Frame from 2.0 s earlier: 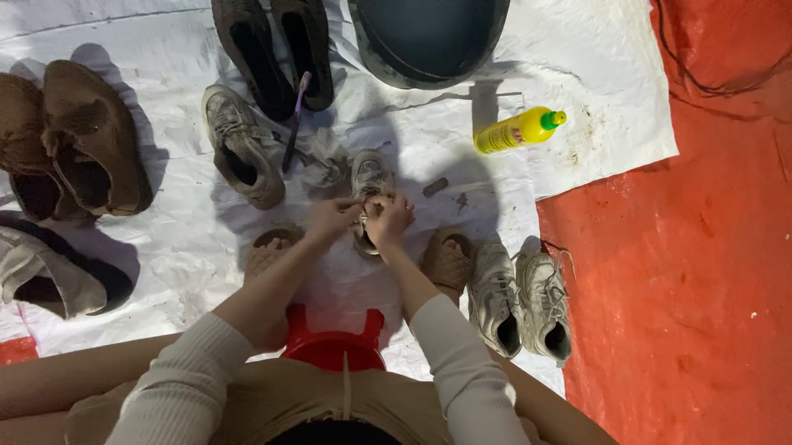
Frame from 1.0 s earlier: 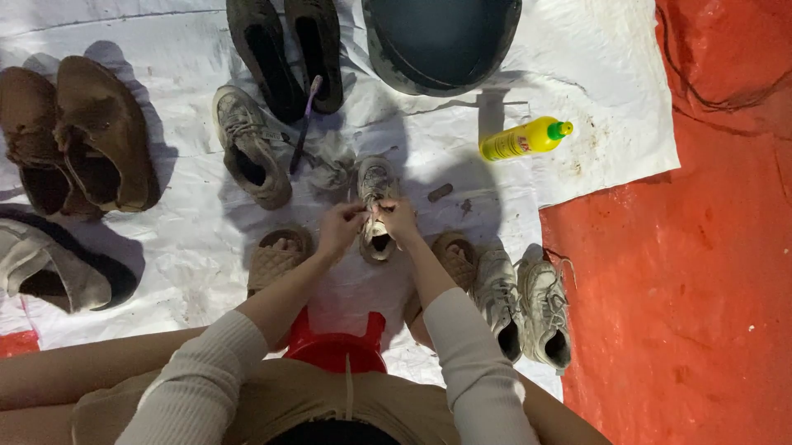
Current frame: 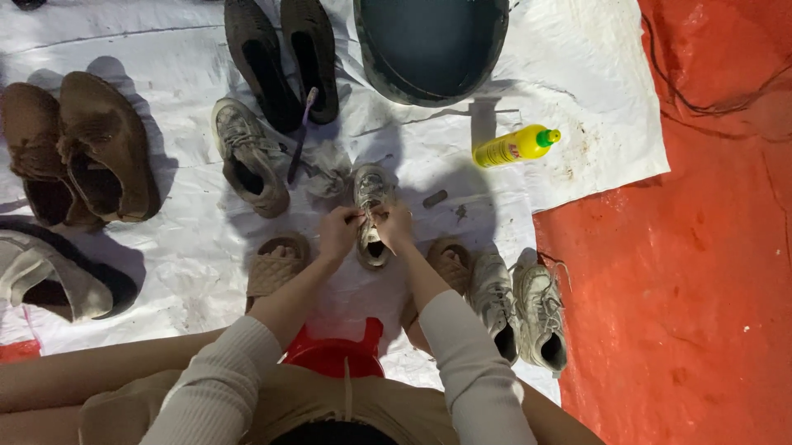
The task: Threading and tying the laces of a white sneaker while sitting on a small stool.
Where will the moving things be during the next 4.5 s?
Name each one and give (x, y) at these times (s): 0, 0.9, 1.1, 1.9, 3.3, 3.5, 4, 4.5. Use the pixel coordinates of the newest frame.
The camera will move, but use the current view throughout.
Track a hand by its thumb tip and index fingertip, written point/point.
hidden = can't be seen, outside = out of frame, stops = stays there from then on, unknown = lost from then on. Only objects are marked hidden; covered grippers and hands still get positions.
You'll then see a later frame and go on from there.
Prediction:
right hand: (372, 214)/(371, 212) (377, 214)/(378, 213) (376, 211)/(377, 210) (372, 212)/(376, 213) (375, 211)/(371, 210) (373, 211)/(371, 209) (366, 226)/(399, 208) (355, 224)/(375, 224)

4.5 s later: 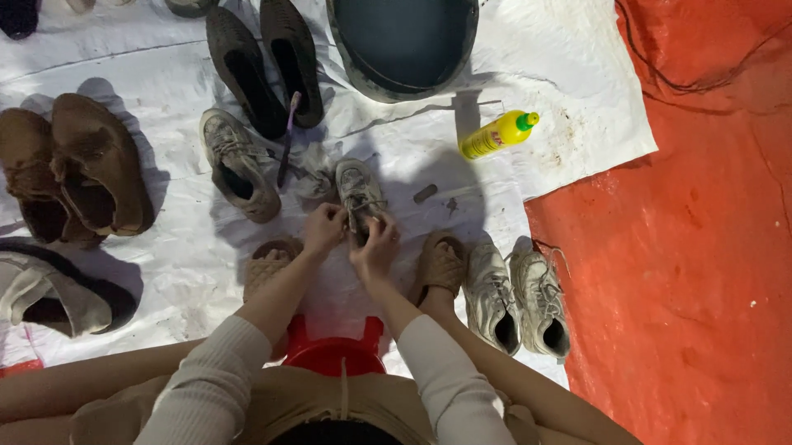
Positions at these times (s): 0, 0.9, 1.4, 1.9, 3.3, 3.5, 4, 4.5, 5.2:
left hand: (340, 211)/(339, 212) (341, 222)/(342, 214) (341, 227)/(338, 219) (302, 249)/(297, 254) (341, 199)/(339, 198) (336, 197)/(332, 198) (307, 216)/(317, 214) (368, 212)/(358, 196) (350, 223)/(349, 214)
right hand: (345, 228)/(364, 226) (347, 224)/(355, 221) (348, 219)/(358, 221) (349, 220)/(356, 220) (359, 234)/(373, 213) (362, 231)/(373, 216) (356, 233)/(369, 217) (357, 231)/(362, 227) (376, 237)/(364, 234)

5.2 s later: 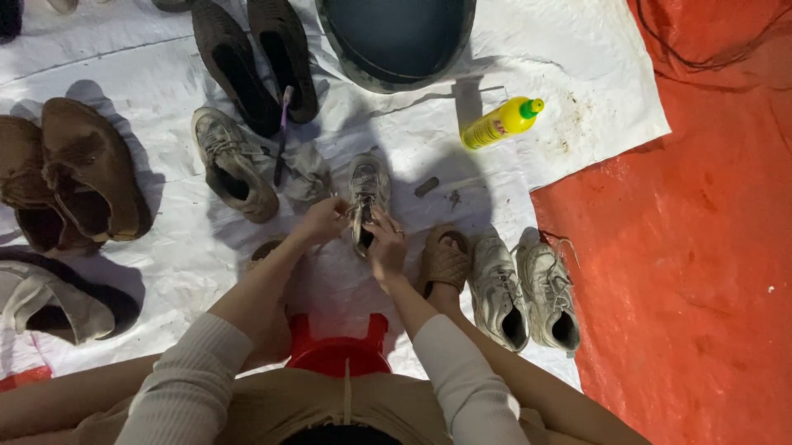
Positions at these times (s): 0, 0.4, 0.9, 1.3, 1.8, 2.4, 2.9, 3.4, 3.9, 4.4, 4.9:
white shoelace: (359, 209) (361, 198) (354, 204) (355, 207) (351, 207) (342, 204) (343, 202) (352, 206) stops
left hand: (350, 216)/(349, 207) (352, 199)/(348, 198) (338, 211)/(340, 206) (350, 216)/(347, 215) (342, 226)/(342, 218) (274, 214)/(252, 225) (264, 200)/(259, 214) (282, 232)/(274, 238) (349, 213)/(342, 209) (344, 211)/(341, 214) (350, 213)/(346, 216)
right hand: (377, 230)/(365, 227) (376, 233)/(365, 233) (370, 239)/(361, 235) (349, 236)/(356, 217) (351, 235)/(351, 221) (352, 239)/(356, 223) (357, 236)/(354, 224) (354, 236)/(351, 222) (352, 232)/(367, 214) (353, 236)/(363, 220) (359, 218)/(362, 215)

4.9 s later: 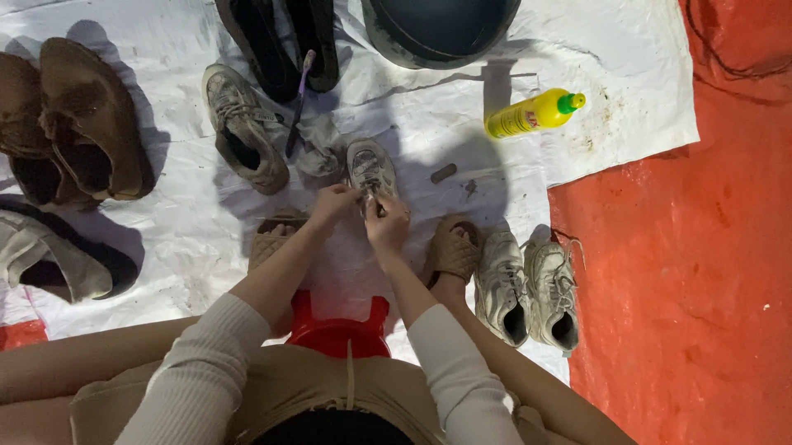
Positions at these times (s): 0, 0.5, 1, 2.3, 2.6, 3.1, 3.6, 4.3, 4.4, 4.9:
left hand: (363, 194)/(358, 197) (356, 202)/(354, 205) (359, 200)/(355, 201) (317, 175)/(318, 168) (350, 187)/(344, 185) (353, 190)/(342, 187) (354, 188)/(343, 185) (356, 190)/(347, 180) (359, 191)/(349, 182) (376, 200)/(353, 190)
right hand: (371, 200)/(375, 196) (373, 207)/(381, 203) (383, 206)/(384, 199) (375, 195)/(370, 194) (372, 189)/(373, 189) (370, 185)/(390, 171) (373, 186)/(394, 171) (370, 187)/(391, 168) (366, 184)/(392, 162) (374, 199)/(376, 188)

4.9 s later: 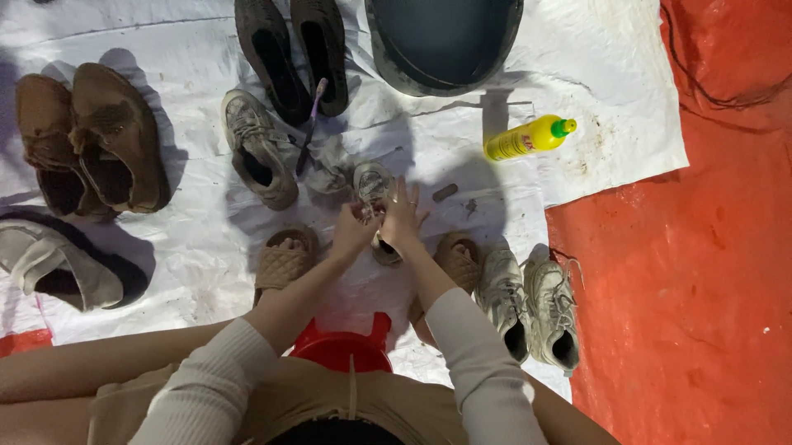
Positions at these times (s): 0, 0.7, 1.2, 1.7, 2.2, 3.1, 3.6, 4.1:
white shoelace: (375, 209) (379, 209) (385, 211) (383, 202) (396, 212) (378, 198) (385, 206) (378, 203)
left hand: (380, 216)/(359, 207) (375, 222)/(368, 207) (373, 222)/(368, 225) (363, 212)/(356, 214) (362, 212)/(355, 212) (369, 207)/(362, 204) (367, 211)/(362, 210) (367, 215)/(365, 190)
right hand: (378, 215)/(380, 205) (378, 203)/(388, 194) (388, 217)/(399, 207) (413, 227)/(422, 227) (481, 253)/(483, 250) (379, 201)/(383, 201) (402, 204)/(405, 205) (396, 212)/(399, 209)

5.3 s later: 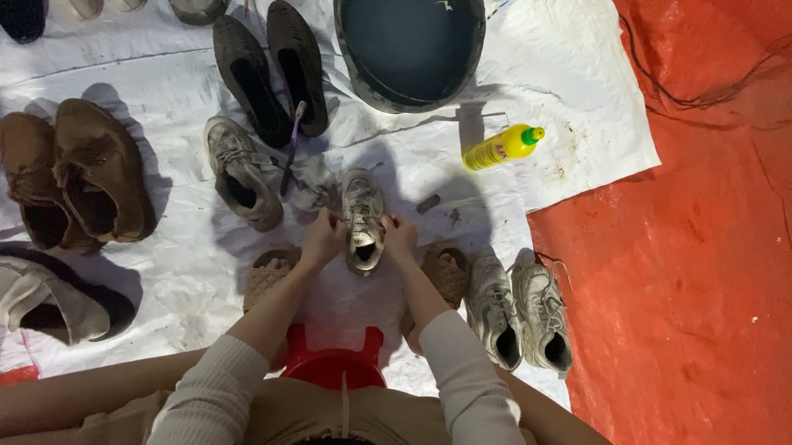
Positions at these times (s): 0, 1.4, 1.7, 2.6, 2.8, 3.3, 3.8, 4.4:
left hand: (339, 224)/(338, 222) (390, 277)/(392, 263) (380, 302)/(385, 284) (367, 312)/(370, 300) (347, 288)/(351, 273) (361, 285)/(361, 272) (373, 291)/(381, 287) (386, 303)/(358, 296)
right hand: (384, 219)/(387, 219) (427, 233)/(380, 248) (437, 248)/(384, 281) (434, 256)/(384, 297) (445, 253)/(391, 280) (383, 239)/(356, 241) (366, 245)/(355, 275) (406, 247)/(408, 263)

